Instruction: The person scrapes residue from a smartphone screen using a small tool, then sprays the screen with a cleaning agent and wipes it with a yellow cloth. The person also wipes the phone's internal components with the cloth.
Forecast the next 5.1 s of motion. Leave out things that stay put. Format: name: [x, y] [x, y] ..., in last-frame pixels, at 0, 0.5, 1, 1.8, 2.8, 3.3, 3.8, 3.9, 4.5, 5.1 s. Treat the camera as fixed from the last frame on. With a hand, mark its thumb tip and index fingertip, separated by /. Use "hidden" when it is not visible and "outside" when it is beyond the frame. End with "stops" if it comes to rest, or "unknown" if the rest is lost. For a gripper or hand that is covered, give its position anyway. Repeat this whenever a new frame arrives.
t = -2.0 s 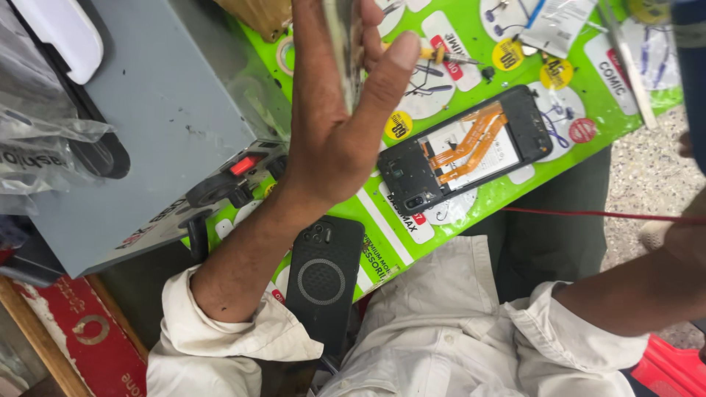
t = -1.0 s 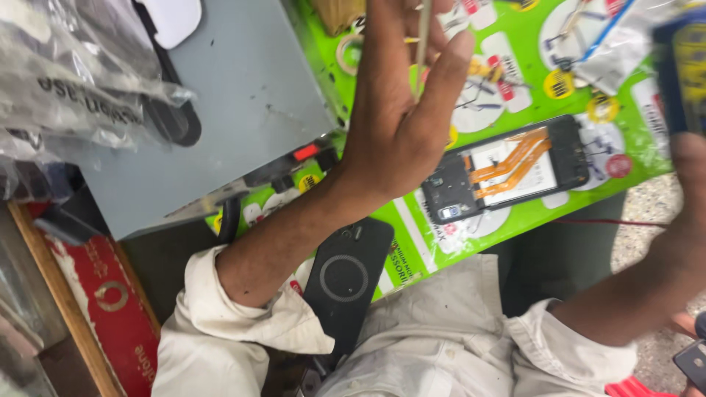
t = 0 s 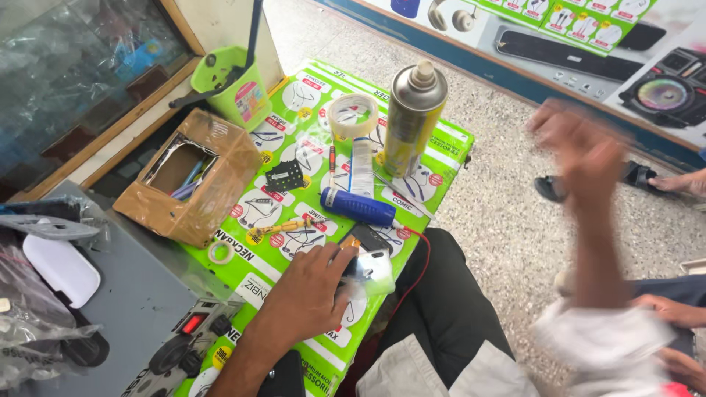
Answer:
clear phone back panel with black residue: [370, 273] [384, 260] [301, 231] [339, 215] [345, 219] [347, 218] [340, 221] [340, 221] [238, 238] [256, 245]
left hand: [346, 293]/[351, 251] [347, 277]/[364, 227] [247, 230]/[317, 213] [328, 242]/[324, 211] [332, 249]/[320, 211] [335, 249]/[329, 222] [311, 232]/[329, 247] [313, 233]/[323, 253] [260, 233]/[248, 225] [278, 242]/[253, 223]

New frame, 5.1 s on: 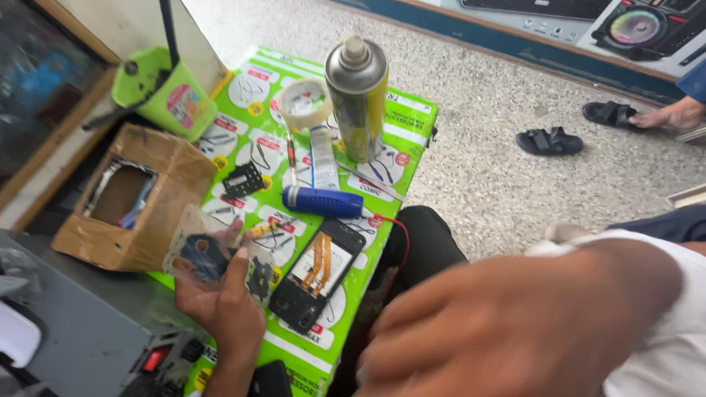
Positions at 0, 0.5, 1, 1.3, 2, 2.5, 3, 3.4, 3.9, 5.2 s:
clear phone back panel with black residue: [221, 259] [231, 246] [231, 252] [239, 257] [303, 262] [300, 268] [335, 191] [312, 206] [324, 202] [319, 203]
left hand: [244, 252]/[212, 237] [253, 247]/[233, 230] [251, 244]/[233, 230] [213, 253]/[229, 213] [240, 238]/[294, 215] [248, 245]/[296, 219] [284, 253]/[297, 237] [256, 251]/[268, 242] [267, 246]/[260, 238] [259, 261]/[272, 228]
right hand: outside/[445, 363] outside/[433, 373] outside [358, 219]/[350, 191] [340, 227]/[325, 212] [328, 236]/[321, 197] [390, 176]/[398, 141] [368, 196]/[373, 171] [382, 193]/[391, 174] [419, 149]/[417, 129]

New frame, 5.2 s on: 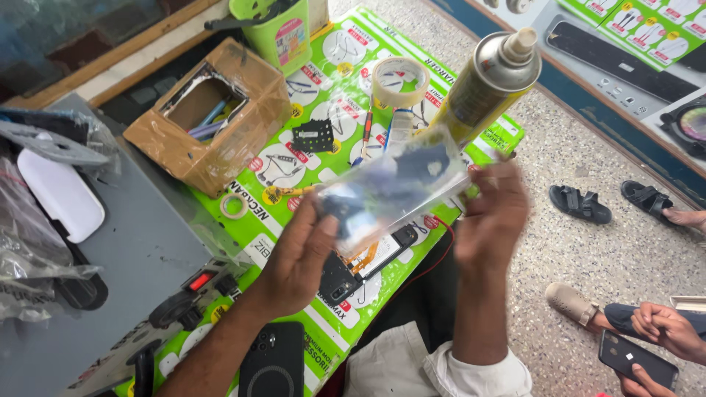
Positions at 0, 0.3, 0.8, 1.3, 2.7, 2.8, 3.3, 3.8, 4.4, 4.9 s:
clear phone back panel with black residue: [392, 187] [323, 160] [309, 157] [324, 176] [264, 177] [281, 184] [305, 177] [304, 171] [416, 193] [430, 202]
yellow cloth: hidden hidden hidden hidden [333, 178] [320, 173] [365, 169] [374, 171] [387, 155] [387, 155]
left hand: [325, 224]/[342, 195] [287, 179]/[304, 182] [275, 188]/[282, 186] [293, 199]/[297, 201] [255, 209]/[253, 201] [269, 212]/[265, 201] [298, 204]/[286, 206] [294, 194]/[285, 201] [343, 223]/[350, 224] [355, 235]/[350, 229]
right hand: [505, 171]/[507, 150] [626, 209]/[593, 185] [553, 333]/[566, 334] outside [349, 163]/[347, 158] [362, 161]/[361, 154] [387, 189]/[382, 150] [406, 169]/[404, 153] [477, 202]/[446, 175] [476, 208]/[468, 197]

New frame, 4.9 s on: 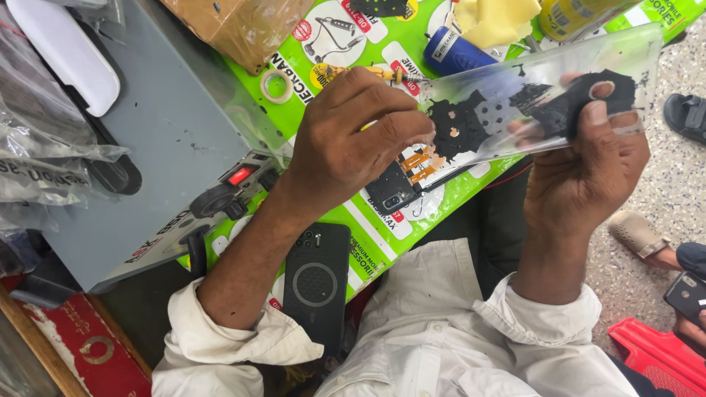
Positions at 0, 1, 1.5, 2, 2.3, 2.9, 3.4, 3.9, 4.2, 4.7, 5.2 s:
clear phone back panel with black residue: [535, 99] [528, 114] [491, 71] [375, 35] [342, 41] [351, 34] stops
yellow cloth: [496, 19] [496, 19] [496, 19] [483, 26] [556, 43] hidden hidden hidden hidden [669, 169] [555, 209]
opened smartphone with orange flex cables: [430, 165] [430, 165] [430, 165] [430, 165] [430, 165] [430, 165] [430, 165] [430, 165] [430, 165] [443, 150] [436, 167]
left hand: [425, 136]/[421, 128] [427, 155]/[443, 146] [379, 129]/[406, 101] [354, 58]/[351, 54] [344, 63]/[305, 33] [364, 78]/[347, 50] [352, 68]/[335, 53] [361, 66]/[348, 55] [427, 111]/[418, 83] [439, 192]/[443, 114] [429, 214]/[418, 142]
right hand: [600, 114]/[590, 97] [586, 120]/[575, 121] [619, 118]/[564, 73] [498, 51]/[499, 34] [605, 82]/[612, 58] outside/[677, 102] outside/[680, 131] [699, 128]/[680, 133] [689, 136]/[673, 145] [681, 142]/[668, 157] [603, 165]/[587, 183]

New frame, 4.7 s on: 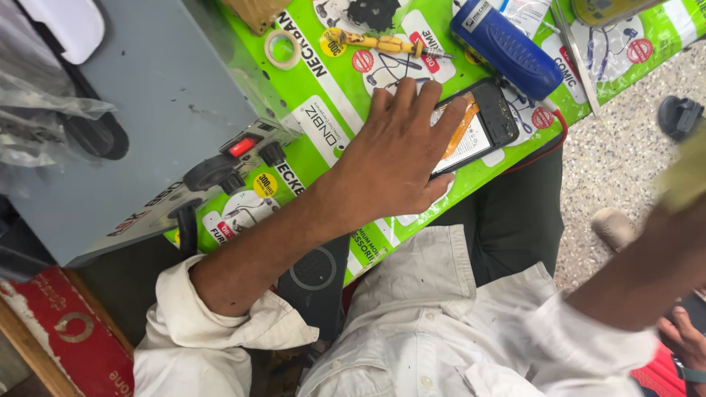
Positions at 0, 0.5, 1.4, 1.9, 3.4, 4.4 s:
yellow cloth: [686, 171] [563, 204] [466, 181] [449, 190] [457, 186] [425, 202]
opened smartphone with orange flex cables: [458, 135] [448, 153] [440, 159] [440, 159] [436, 162] [434, 162]
left hand: [446, 178]/[461, 96] [434, 201]/[430, 124] [410, 210]/[454, 127] [408, 206]/[454, 126] [384, 232]/[461, 123] [396, 210]/[455, 124]
right hand: [695, 144]/[678, 158] [612, 162]/[593, 179] [472, 186]/[479, 178] [471, 206]/[460, 191] [466, 202]/[460, 193] [455, 222]/[438, 200]

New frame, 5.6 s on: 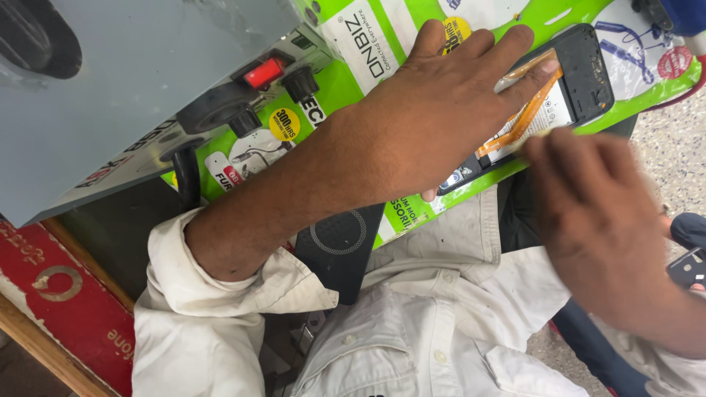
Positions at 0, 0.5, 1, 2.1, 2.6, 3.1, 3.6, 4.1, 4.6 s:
yellow cloth: [527, 147] [593, 118] [557, 137] [519, 159] [609, 112] [575, 139] [575, 82] [562, 91] [571, 74]
opened smartphone with orange flex cables: [521, 110] [524, 113] [523, 112] [522, 116] [511, 124] [521, 120] [529, 127] [532, 121] [532, 127]
left hand: [445, 156]/[555, 53] [435, 167]/[542, 62] [448, 155]/[544, 61] [448, 131]/[552, 61] [412, 169]/[532, 88] [489, 186]/[558, 78] [491, 174]/[558, 72] [486, 167]/[515, 98] [491, 175]/[550, 89]
right hand: [544, 202]/[530, 143] [583, 157]/[582, 129] [545, 168]/[544, 151] [536, 164]/[544, 154] [620, 143]/[626, 131] [586, 159]/[604, 157] [566, 112]/[583, 102] [560, 119]/[570, 101] [561, 111]/[574, 86]

